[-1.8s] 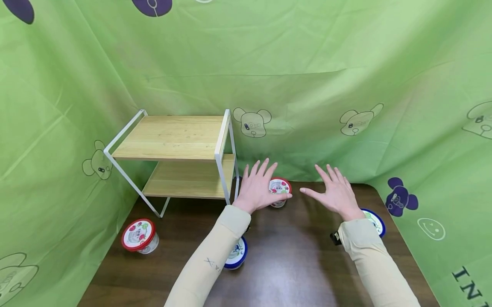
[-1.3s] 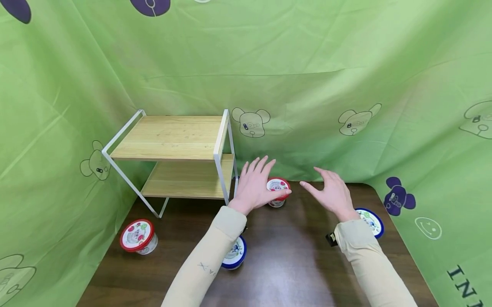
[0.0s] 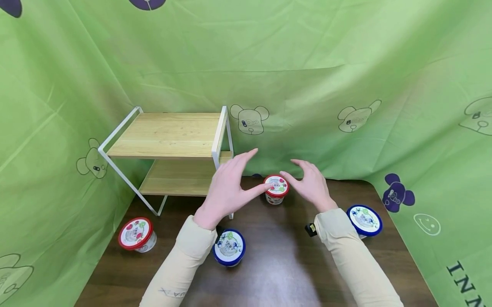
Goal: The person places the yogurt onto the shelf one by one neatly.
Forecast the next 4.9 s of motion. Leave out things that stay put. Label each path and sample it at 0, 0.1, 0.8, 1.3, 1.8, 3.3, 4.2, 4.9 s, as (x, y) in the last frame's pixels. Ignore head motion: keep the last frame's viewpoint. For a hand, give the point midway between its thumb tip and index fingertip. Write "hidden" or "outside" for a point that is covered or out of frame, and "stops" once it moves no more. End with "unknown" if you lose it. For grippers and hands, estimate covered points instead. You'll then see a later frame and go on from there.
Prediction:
red-lidded yogurt cup: (138, 235) (138, 235) (138, 235) (138, 235) (138, 235) (140, 233) (139, 233) (142, 224)
left hand: (269, 168) (264, 168) (207, 172) (167, 180) (150, 195) (139, 226) (140, 234) (141, 223)
right hand: (292, 166) (290, 167) (276, 165) (267, 161) (262, 156) (222, 161) (220, 166) (220, 166)

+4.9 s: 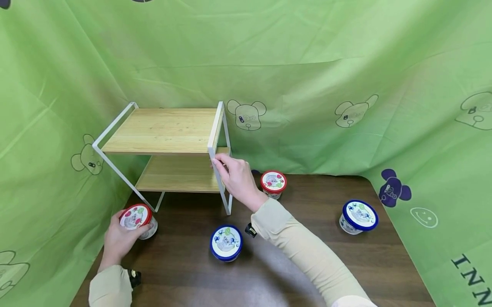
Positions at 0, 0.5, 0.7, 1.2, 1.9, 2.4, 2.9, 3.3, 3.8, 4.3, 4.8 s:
red-lidded yogurt cup: (138, 221) (138, 214) (136, 211) (132, 204) (124, 195) (120, 191) (116, 185) (114, 180) (110, 173) (107, 166) (106, 155)
left hand: (138, 220) (137, 211) (135, 208) (130, 200) (122, 189) (119, 184) (115, 179) (114, 173) (109, 165) (108, 158) (107, 146)

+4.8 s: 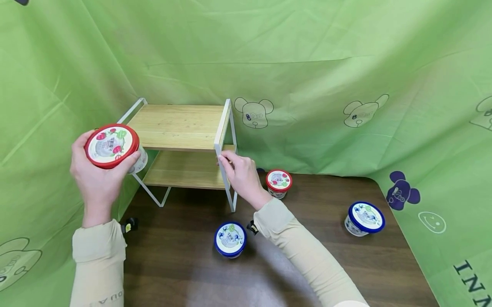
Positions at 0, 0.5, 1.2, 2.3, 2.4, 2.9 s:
red-lidded yogurt cup: (116, 149) (115, 137) (114, 124) (117, 110) (118, 110) (121, 112)
left hand: (116, 141) (115, 128) (115, 113) (118, 99) stops

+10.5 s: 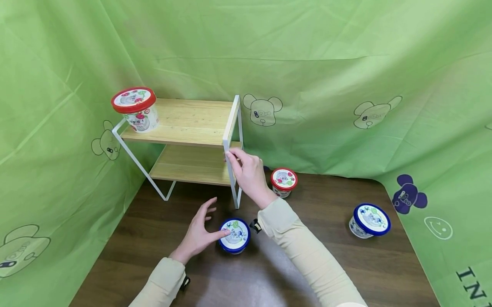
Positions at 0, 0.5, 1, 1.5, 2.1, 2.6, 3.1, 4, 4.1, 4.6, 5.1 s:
blue-lidded yogurt cup: (234, 235) (234, 235) (234, 235) (234, 235) (234, 235) (234, 232) (233, 231) (222, 218) (220, 217) (215, 212) (209, 207)
left hand: (227, 216) (237, 226) (241, 233) (241, 237) (241, 238) (240, 235) (239, 232) (228, 219) (227, 217) (221, 212) (213, 206)

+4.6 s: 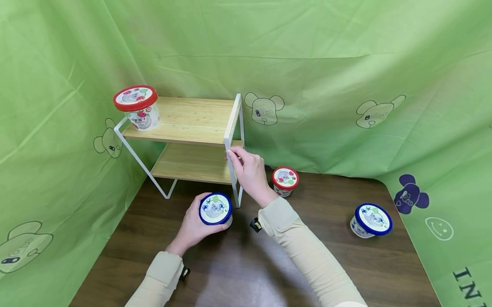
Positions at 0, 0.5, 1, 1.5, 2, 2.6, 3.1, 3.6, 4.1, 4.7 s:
blue-lidded yogurt cup: (216, 211) (210, 206) (204, 201) (192, 196) (185, 190) (181, 187) (178, 182) (174, 177) (168, 171) (164, 166)
left hand: (222, 210) (214, 204) (206, 200) (195, 194) (187, 189) (183, 185) (180, 181) (175, 176) (169, 169) (164, 165)

